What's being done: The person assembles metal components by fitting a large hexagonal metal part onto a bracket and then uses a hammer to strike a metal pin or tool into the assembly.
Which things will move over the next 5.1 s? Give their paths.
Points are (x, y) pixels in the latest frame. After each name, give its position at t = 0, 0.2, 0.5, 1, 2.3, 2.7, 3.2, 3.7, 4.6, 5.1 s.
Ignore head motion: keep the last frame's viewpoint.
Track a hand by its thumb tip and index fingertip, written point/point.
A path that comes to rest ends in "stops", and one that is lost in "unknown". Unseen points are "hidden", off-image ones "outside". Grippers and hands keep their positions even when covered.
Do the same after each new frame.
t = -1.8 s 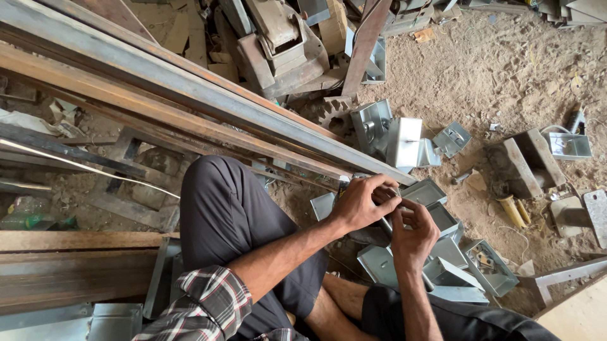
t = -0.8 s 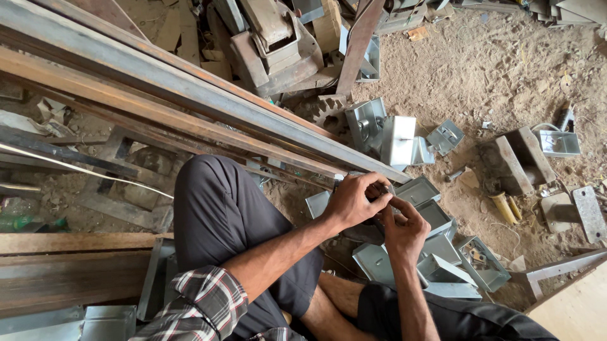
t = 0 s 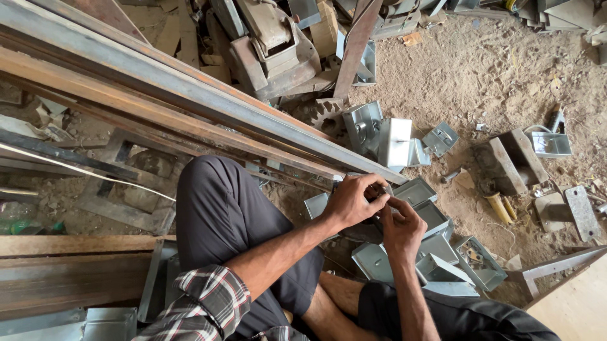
small dark metal part: (377, 190) (378, 191) (378, 191) (376, 191) (377, 191) (375, 190) (375, 191) (362, 176) (370, 177) (378, 184)
left hand: (387, 197)/(385, 188) (386, 199)/(386, 187) (384, 199)/(385, 186) (384, 199)/(385, 186) (387, 199)/(383, 187) (386, 198)/(385, 183) (386, 198)/(385, 185) (379, 174)/(375, 165) (376, 176)/(379, 171) (375, 182)/(380, 181)
right hand: (384, 205)/(387, 199) (383, 207)/(387, 197) (381, 206)/(387, 192) (381, 205)/(384, 196) (383, 205)/(385, 197) (382, 205)/(385, 201) (381, 206)/(383, 201) (361, 213)/(370, 202) (363, 222)/(369, 206) (362, 221)/(368, 205)

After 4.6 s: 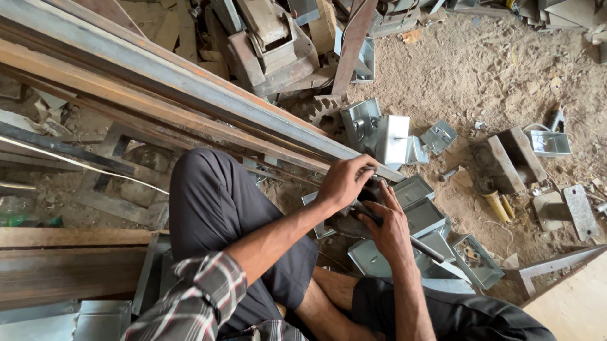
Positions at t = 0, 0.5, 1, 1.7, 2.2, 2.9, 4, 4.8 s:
left hand: (372, 171)/(376, 166) (371, 178)/(376, 176) (370, 178)/(369, 180) (360, 188)/(366, 173) (362, 214)/(366, 184) (357, 186)/(336, 183) stops

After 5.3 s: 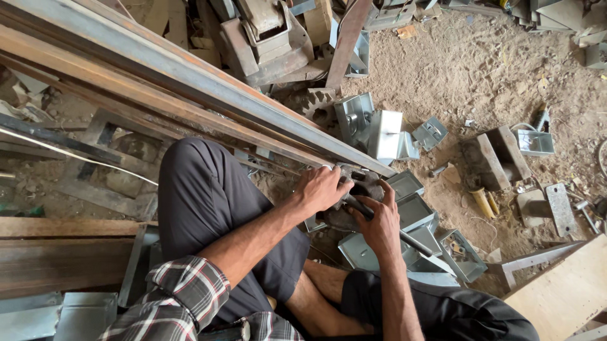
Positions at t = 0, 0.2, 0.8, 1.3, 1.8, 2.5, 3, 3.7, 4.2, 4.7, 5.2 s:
steel chisel punch: hidden hidden hidden hidden (227, 327) hidden hidden (445, 228) (427, 230) (398, 217) (397, 216)
left hand: (352, 183)/(334, 178) (350, 185)/(333, 180) (351, 186)/(333, 179) (354, 195)/(333, 177) (356, 179)/(338, 171) (354, 193)/(337, 167) (361, 195)/(350, 170) (357, 166)/(354, 169) (351, 158)/(348, 169) (347, 164)/(347, 165) (351, 167)/(347, 166)
right hand: (351, 212)/(357, 196) (351, 212)/(357, 196) (351, 213)/(357, 197) (352, 211)/(359, 196) (355, 208)/(363, 191) (246, 335)/(232, 330) (253, 335)/(244, 327) (479, 228)/(481, 217) (443, 207)/(440, 196) (397, 207)/(393, 200) (385, 207)/(391, 201)

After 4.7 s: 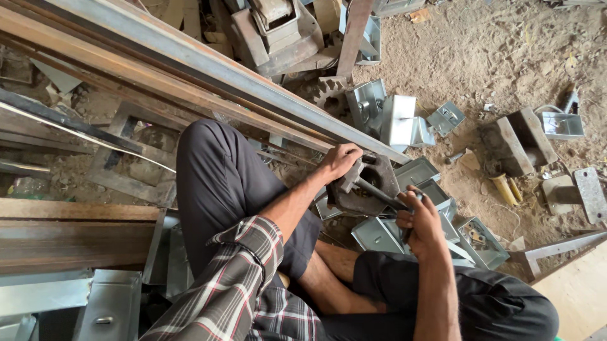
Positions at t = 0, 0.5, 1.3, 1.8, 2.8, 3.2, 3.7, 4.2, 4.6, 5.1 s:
steel chisel punch: (414, 203) (412, 201) (412, 202) (438, 199) (411, 195) (410, 194) (409, 194) (407, 193) stops
left hand: (362, 151)/(362, 153) (365, 154)/(362, 154) (364, 159)/(357, 157) (374, 171)/(372, 148) (372, 175)/(369, 160) (371, 175)/(369, 159) (372, 176)/(369, 159) (371, 176)/(370, 159) (371, 176)/(370, 159) (365, 163)/(364, 152)
right hand: (412, 193)/(409, 186) (399, 192)/(406, 187) (399, 191)/(403, 189) (437, 184)/(446, 174) (408, 183)/(415, 175) (407, 186)/(413, 176) (407, 186)/(413, 175) (405, 186)/(411, 179) (405, 187)/(412, 178) (403, 180)/(410, 172)

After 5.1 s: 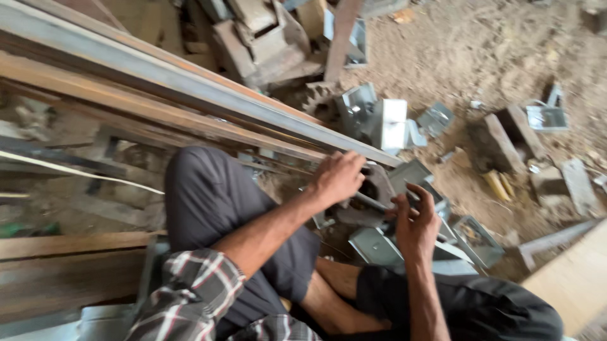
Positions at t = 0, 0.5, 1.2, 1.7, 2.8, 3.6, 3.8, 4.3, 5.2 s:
steel chisel punch: (406, 204) (409, 169) (393, 169) (393, 176) (396, 189) stops
left hand: (362, 177)/(360, 165) (359, 178)/(359, 175) (360, 183)/(354, 178) (363, 187)/(359, 182) (378, 184)/(380, 180) (364, 179)/(365, 183) (364, 184)/(365, 189) stops
right hand: (402, 197)/(408, 186) (422, 161)/(434, 155) (401, 162)/(413, 153) (404, 170)/(414, 162) (389, 185)/(400, 183) (402, 185)/(407, 190) (385, 185)/(396, 186) stops

